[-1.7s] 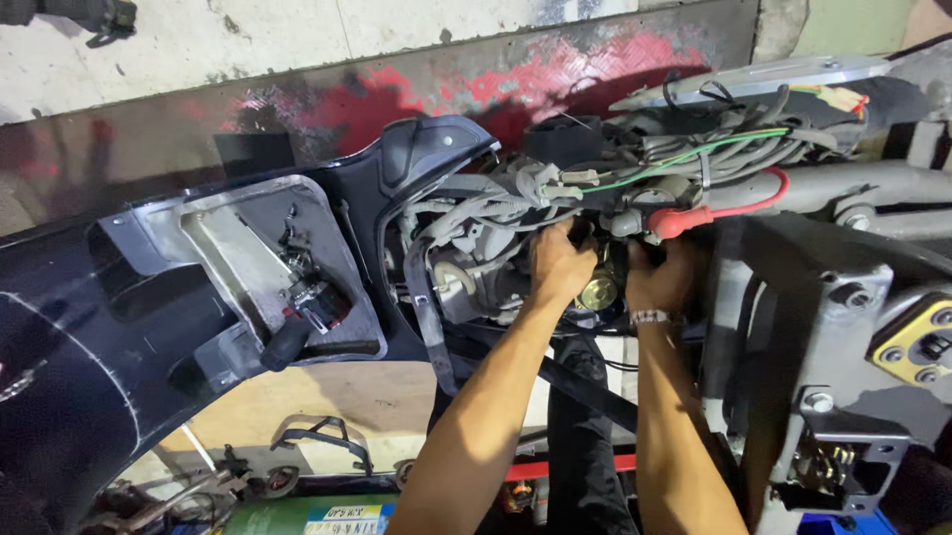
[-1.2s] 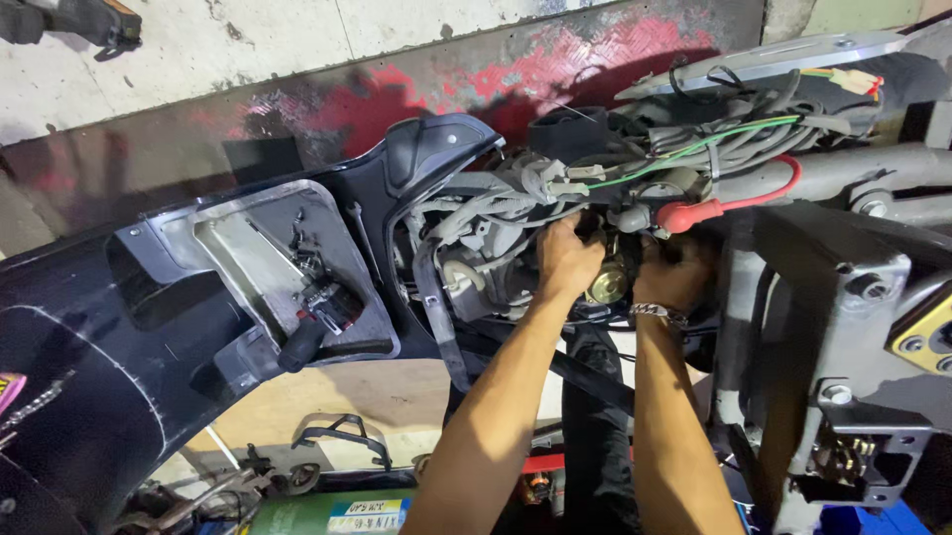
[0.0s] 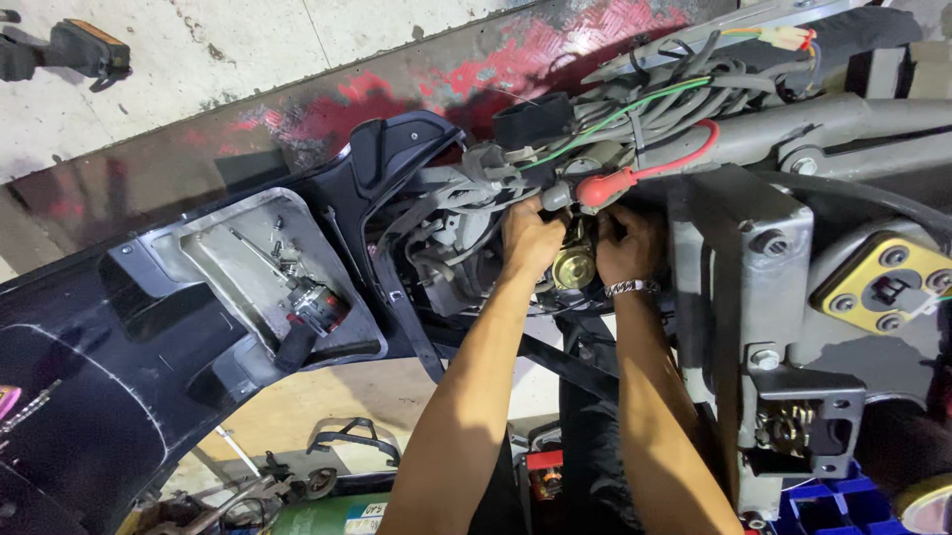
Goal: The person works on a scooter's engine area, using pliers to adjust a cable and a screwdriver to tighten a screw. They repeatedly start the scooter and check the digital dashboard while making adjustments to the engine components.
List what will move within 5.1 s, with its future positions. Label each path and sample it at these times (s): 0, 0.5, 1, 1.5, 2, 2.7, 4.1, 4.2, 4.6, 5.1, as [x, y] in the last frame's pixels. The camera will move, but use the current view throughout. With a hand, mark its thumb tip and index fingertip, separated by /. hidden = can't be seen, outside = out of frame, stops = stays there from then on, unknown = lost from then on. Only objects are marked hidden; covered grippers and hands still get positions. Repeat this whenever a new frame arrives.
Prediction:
left hand: [566, 214]/[556, 200] [578, 208]/[571, 195] [571, 213]/[557, 210] [577, 204]/[555, 206] [581, 208]/[551, 209] [577, 206]/[565, 207] [572, 215]/[569, 204] [572, 217]/[568, 205] [578, 205]/[575, 192] [575, 208]/[564, 202]

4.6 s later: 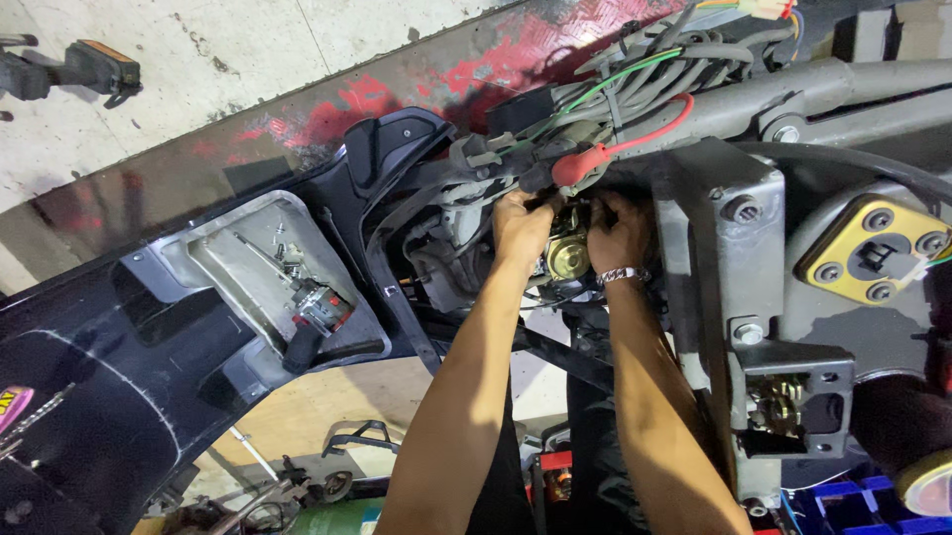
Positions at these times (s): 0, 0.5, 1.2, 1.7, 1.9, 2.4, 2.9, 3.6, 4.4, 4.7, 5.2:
left hand: [562, 198]/[560, 186] [561, 202]/[551, 197] [553, 206]/[557, 197] [541, 194]/[532, 199] [537, 191]/[539, 188] [545, 191]/[549, 185] [541, 195]/[534, 200] [545, 204]/[535, 208] [557, 195]/[536, 174] [542, 195]/[530, 194] [536, 197]/[531, 203]

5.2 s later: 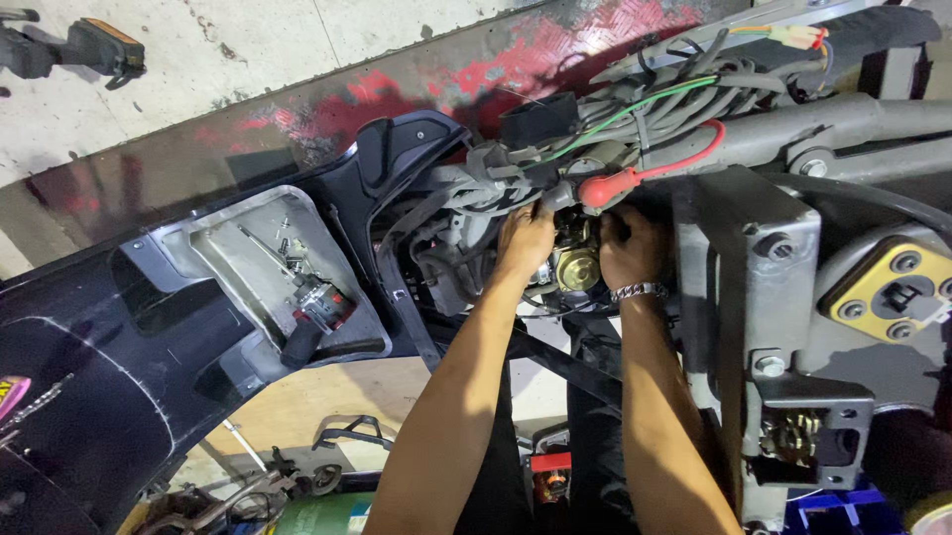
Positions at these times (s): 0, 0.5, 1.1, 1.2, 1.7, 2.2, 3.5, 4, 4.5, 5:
left hand: [549, 202]/[543, 207] [554, 213]/[544, 198] [559, 222]/[551, 210] [555, 219]/[546, 206] [550, 210]/[548, 212] [559, 214]/[541, 203] [600, 221]/[581, 209] [592, 220]/[567, 222] [590, 232]/[575, 226] [552, 215]/[534, 197]

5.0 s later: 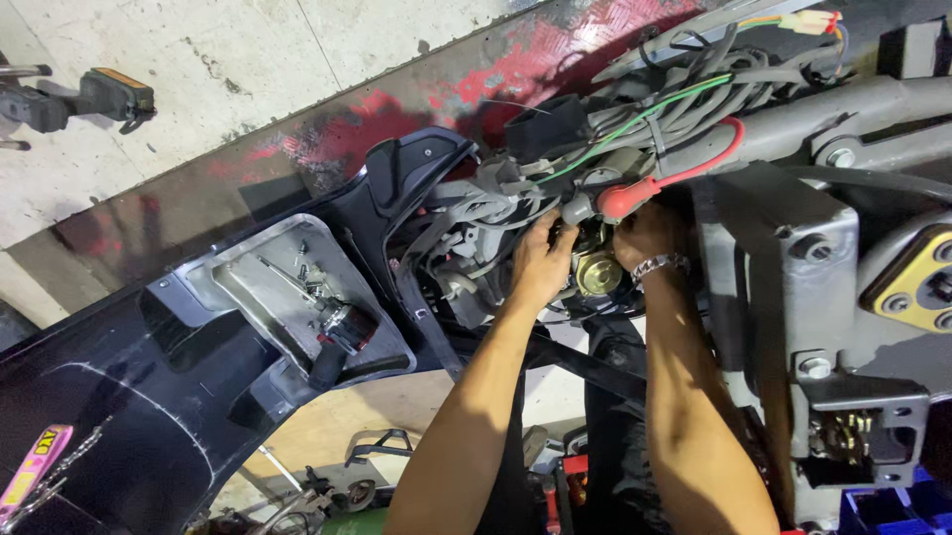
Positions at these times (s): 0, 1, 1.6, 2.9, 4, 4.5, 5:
left hand: [575, 223]/[554, 206] [576, 331]/[577, 328] [585, 323]/[576, 301] [605, 230]/[593, 209] [603, 230]/[589, 221] [577, 219]/[572, 198] [557, 211]/[553, 213]
right hand: [621, 221]/[627, 212] [630, 271]/[638, 257] [627, 237]/[628, 234] [631, 226]/[640, 211] [626, 232]/[635, 223] [629, 221]/[640, 218] [627, 217]/[636, 208]

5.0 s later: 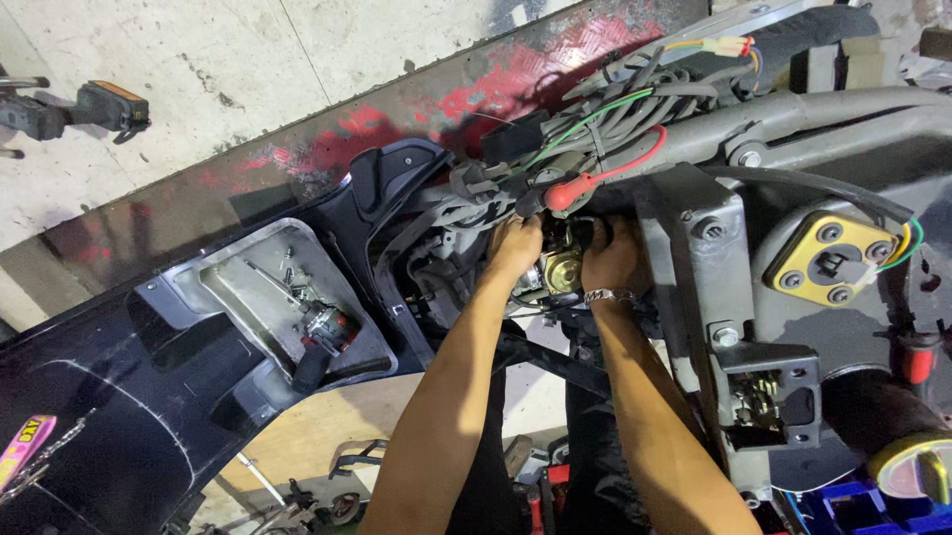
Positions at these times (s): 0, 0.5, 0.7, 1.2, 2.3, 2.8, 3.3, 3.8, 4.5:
curved black carburetor hose: [598, 224] [597, 223] [595, 225] [585, 229] [585, 231] [585, 231] [577, 230] hidden hidden
left hand: [534, 215]/[531, 217] [534, 216]/[530, 215] [538, 218]/[535, 215] [545, 230]/[534, 220] [558, 225]/[542, 215] [548, 226]/[536, 214] [535, 227]/[532, 218] [513, 272]/[505, 259] outside
right hand: [597, 219]/[605, 211] [597, 222]/[607, 215] [596, 226]/[606, 217] [589, 228]/[597, 226] [588, 230]/[597, 227] [583, 229]/[593, 217] [577, 226]/[598, 201] [561, 237]/[590, 208] [388, 503]/[398, 461]

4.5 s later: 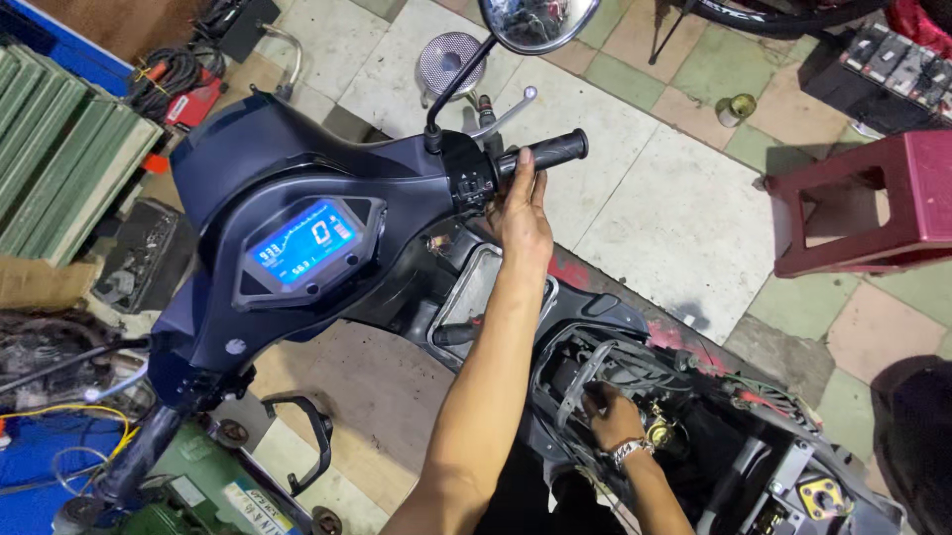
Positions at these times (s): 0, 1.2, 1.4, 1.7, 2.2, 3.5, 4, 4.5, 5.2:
black rubber throttle grip: [547, 153] [450, 109] [450, 109] [450, 109] [580, 149] [568, 137] [567, 133] [561, 122] [577, 122]
left hand: [525, 162]/[506, 154] [585, 399]/[586, 402] [558, 396]/[563, 397] [555, 399]/[559, 399] [322, 388]/[285, 379] [315, 354]/[268, 317] stops
right hand: [583, 398]/[593, 387] [652, 431]/[664, 424] [644, 428]/[651, 422] [610, 414]/[617, 405] [570, 176]/[557, 108] [563, 153]/[526, 96] [558, 145]/[529, 92] [555, 141]/[520, 83] [570, 139]/[526, 86]

